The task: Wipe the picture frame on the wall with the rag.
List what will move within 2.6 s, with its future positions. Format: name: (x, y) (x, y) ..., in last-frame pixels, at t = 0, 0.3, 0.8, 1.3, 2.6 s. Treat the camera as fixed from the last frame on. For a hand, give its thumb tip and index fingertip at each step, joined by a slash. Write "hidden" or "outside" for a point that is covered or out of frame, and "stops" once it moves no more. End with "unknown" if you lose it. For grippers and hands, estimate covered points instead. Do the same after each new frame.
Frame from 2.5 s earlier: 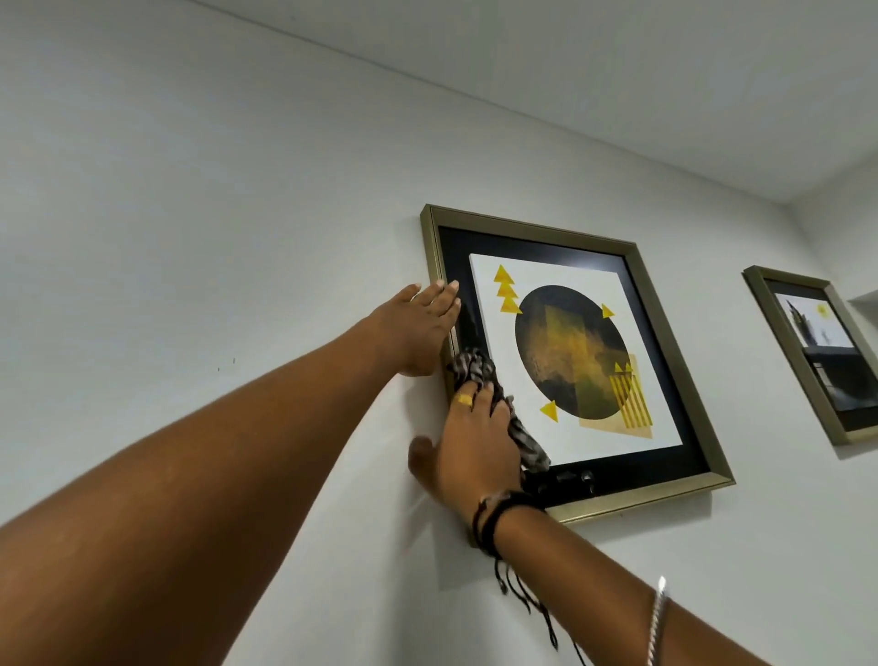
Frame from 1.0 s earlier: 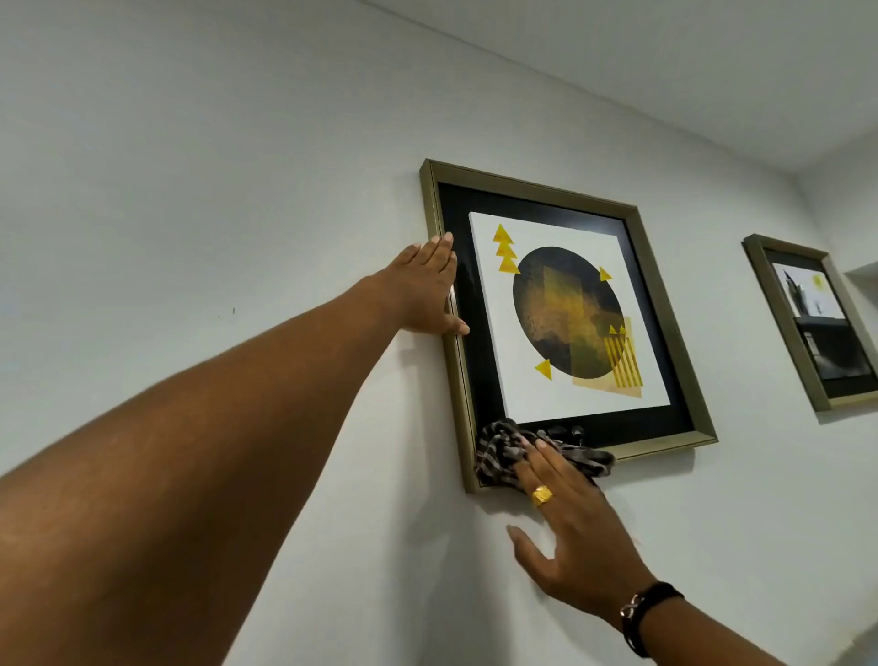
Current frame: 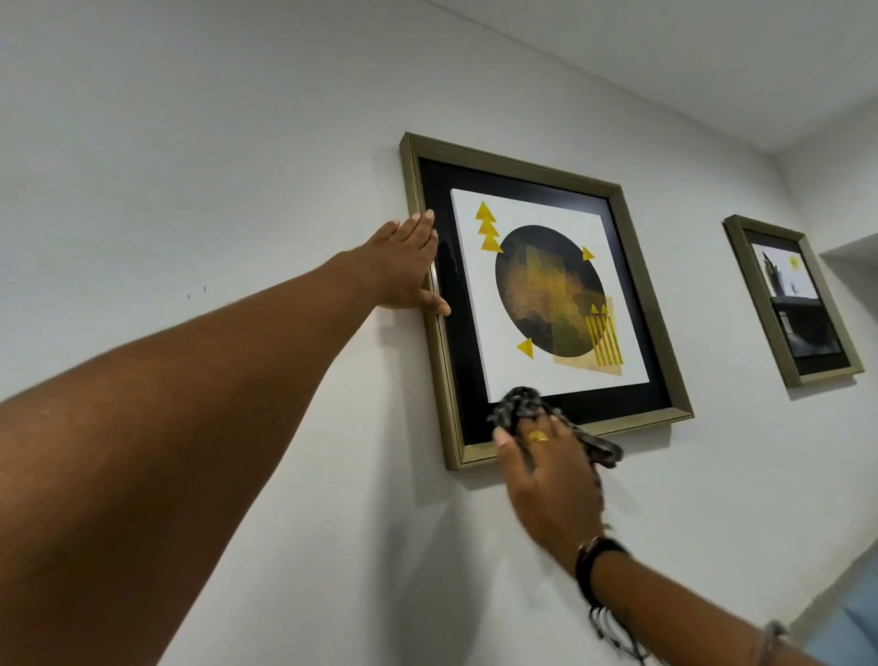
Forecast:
black and white checkered rag: (545, 420) (482, 398) (481, 289) (471, 285) (628, 398)
left hand: (449, 305)/(436, 226) (431, 278)/(424, 211) (439, 264)/(437, 227) (447, 317)/(436, 227) (447, 336)/(435, 228)
right hand: (503, 434)/(512, 417) (414, 412)/(458, 370) (416, 317)/(447, 265) (430, 338)/(452, 277) (628, 427)/(623, 420)

